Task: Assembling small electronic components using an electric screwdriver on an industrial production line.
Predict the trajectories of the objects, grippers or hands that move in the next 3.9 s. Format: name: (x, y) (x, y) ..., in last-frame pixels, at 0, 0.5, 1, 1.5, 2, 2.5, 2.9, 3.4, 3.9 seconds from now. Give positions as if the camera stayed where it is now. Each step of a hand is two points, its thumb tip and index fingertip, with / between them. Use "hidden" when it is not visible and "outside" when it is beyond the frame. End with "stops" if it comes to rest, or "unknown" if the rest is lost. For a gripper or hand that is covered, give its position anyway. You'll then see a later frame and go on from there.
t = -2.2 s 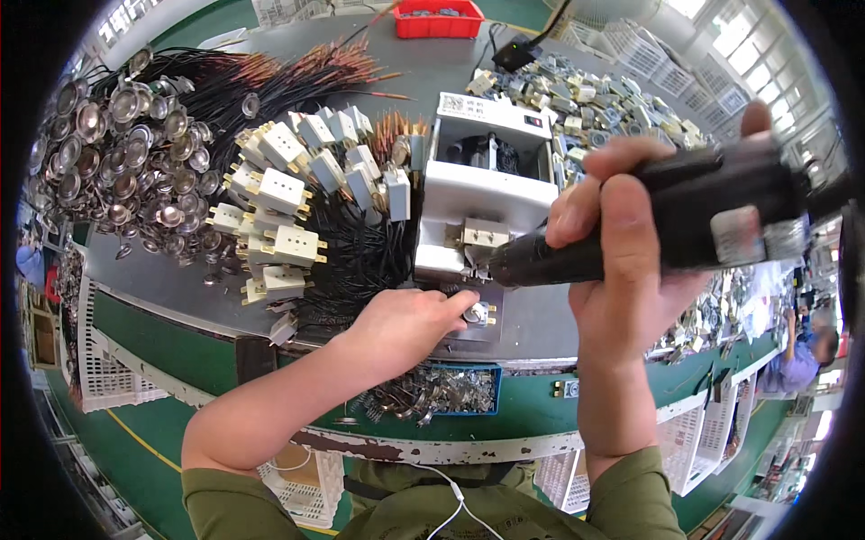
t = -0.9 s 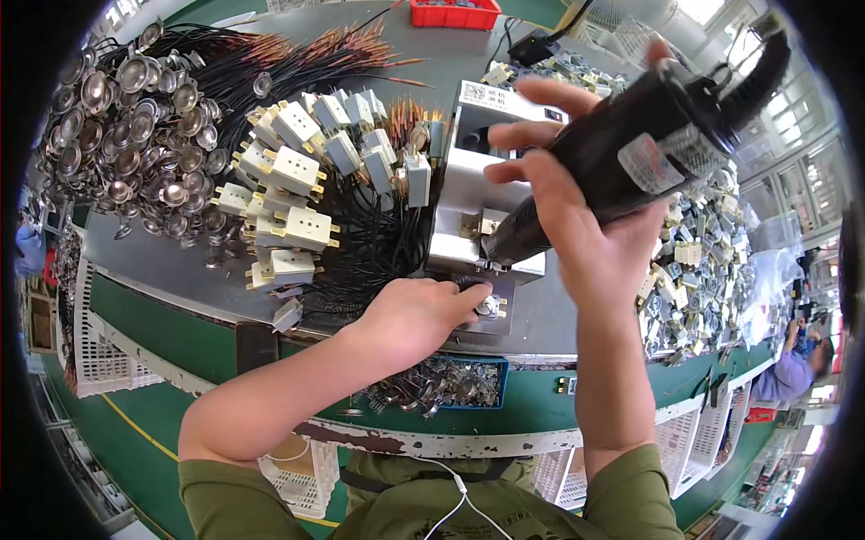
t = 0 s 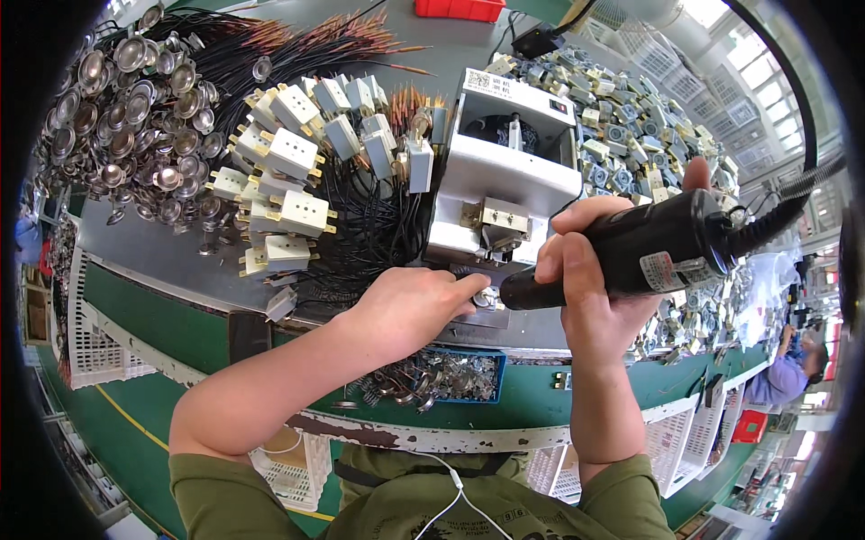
black electric screwdriver: (629, 252) (619, 262) (674, 280) (693, 257) (651, 218) (634, 238) (632, 218) (650, 264) (572, 236)
left hand: (468, 314)/(475, 283) (463, 314)/(473, 286) (471, 335)/(484, 316) (487, 383)/(489, 378) (489, 393)/(493, 384) (485, 388)/(490, 379) (457, 301)/(456, 295) (460, 314)/(461, 307) (452, 312)/(462, 295)
right hand: (567, 233)/(694, 159) (541, 249)/(655, 169) (598, 247)/(738, 166) (685, 202)/(785, 164) (606, 177)/(732, 149) (563, 189)/(727, 173) (552, 197)/(713, 105) (561, 231)/(725, 150) (474, 256)/(587, 126)

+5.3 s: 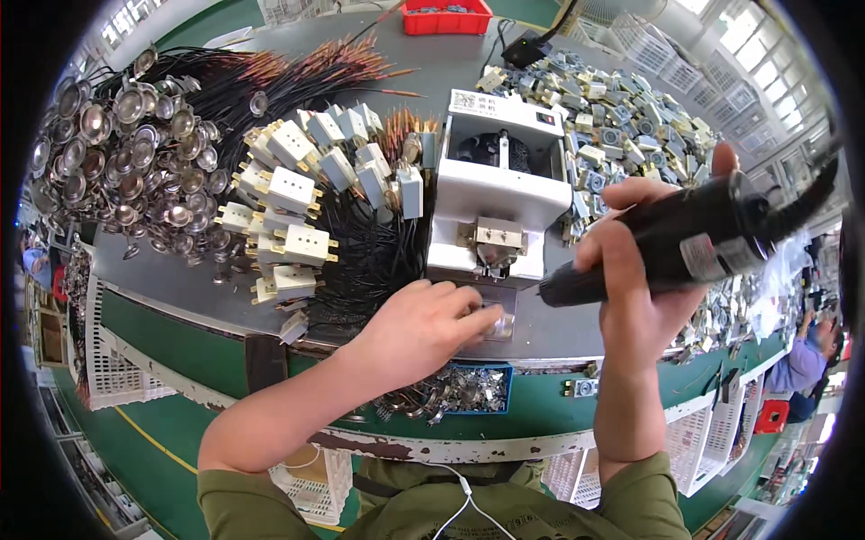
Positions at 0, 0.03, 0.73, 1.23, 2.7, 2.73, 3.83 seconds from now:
black electric screwdriver: (662, 243) (661, 240) (642, 168) stops
white thermostat block with metal cap and wire: (495, 324) (488, 328) (297, 190) (303, 213) stops
gray-topped thermostat block with brass tabs: hidden hidden hidden (600, 244) (476, 305) (475, 307) (486, 312)
small coil spring: hidden hidden hidden hidden (390, 291) (392, 293) (461, 306)
left hand: (466, 335)/(489, 310) (467, 341)/(489, 316) (276, 202)/(281, 173) (408, 326)/(414, 317) (397, 306)/(403, 284) (397, 307)/(403, 283) (450, 311)/(461, 298)
right hand: (610, 225)/(721, 142) (617, 216)/(716, 144) (625, 266)/(625, 239) (601, 264)/(604, 234) (492, 323)/(484, 296) (491, 323)/(483, 297) (517, 378)/(515, 366)

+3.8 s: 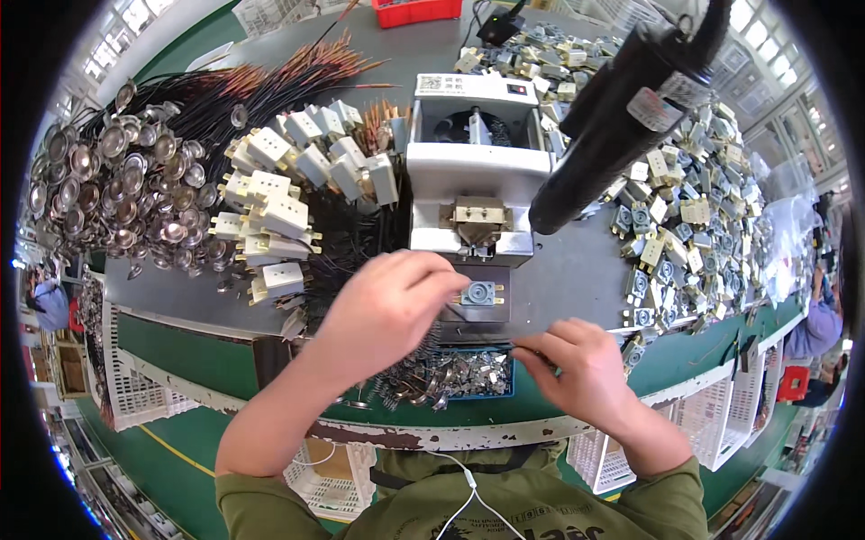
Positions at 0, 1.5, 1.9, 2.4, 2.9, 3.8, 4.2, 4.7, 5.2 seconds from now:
black electric screwdriver: (622, 128) (622, 128) (622, 128) (622, 128) (622, 128) (637, 190) (620, 187) (601, 167) (586, 143)
round metal sensor cap with black wire: hidden (534, 306) (505, 323) (499, 332) (486, 289) stops
small coil spring: (456, 290) hidden (480, 324) (480, 329) hidden hidden hidden hidden hidden
left hand: (446, 297)/(454, 283) (471, 339)/(481, 327) (450, 337)/(457, 325) (472, 345)/(463, 324) (469, 316)/(483, 280) stops
right hand: (521, 360)/(519, 349) (536, 309)/(526, 286) (509, 334)/(491, 309) (503, 348)/(486, 317) (529, 318)/(528, 273) (566, 152)/(716, 61) (555, 153)/(696, 77) (498, 170)/(642, 19) (503, 121)/(636, 24)

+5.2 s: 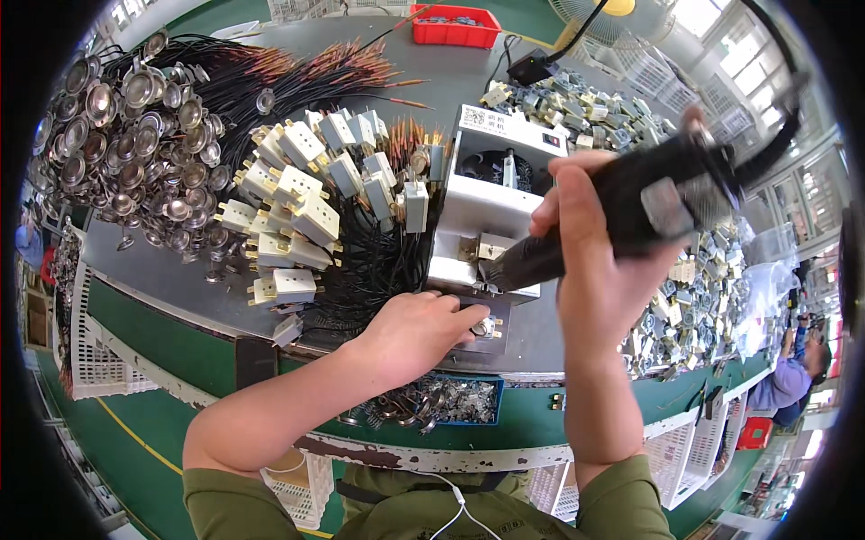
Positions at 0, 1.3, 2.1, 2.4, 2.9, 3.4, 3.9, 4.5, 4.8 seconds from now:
black electric screwdriver: (622, 209) (654, 298) (630, 291) (619, 292) (635, 310) (628, 305) (621, 295) (661, 288) (649, 279)
right hand: (567, 180)/(687, 113) (609, 276)/(679, 215) (572, 272)/(690, 217) (561, 276)/(687, 216) (586, 297)/(720, 235) (566, 292)/(702, 227) (555, 283)/(689, 203) (738, 322)/(719, 189) (726, 352)/(712, 176)

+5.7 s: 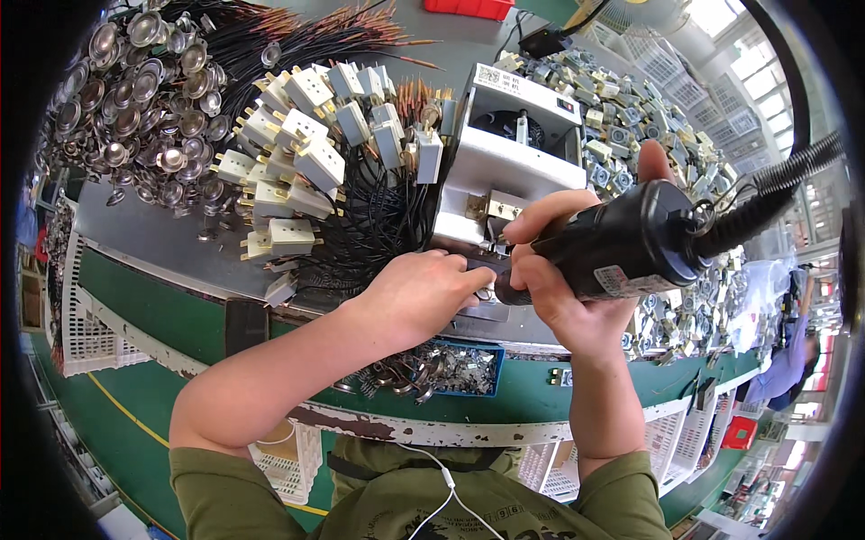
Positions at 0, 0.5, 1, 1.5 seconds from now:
black electric screwdriver: (608, 247) (615, 241) (619, 260) (615, 264)
right hand: (506, 259)/(655, 130) (702, 279)/(651, 138) (548, 249)/(691, 165) (532, 249)/(673, 154)

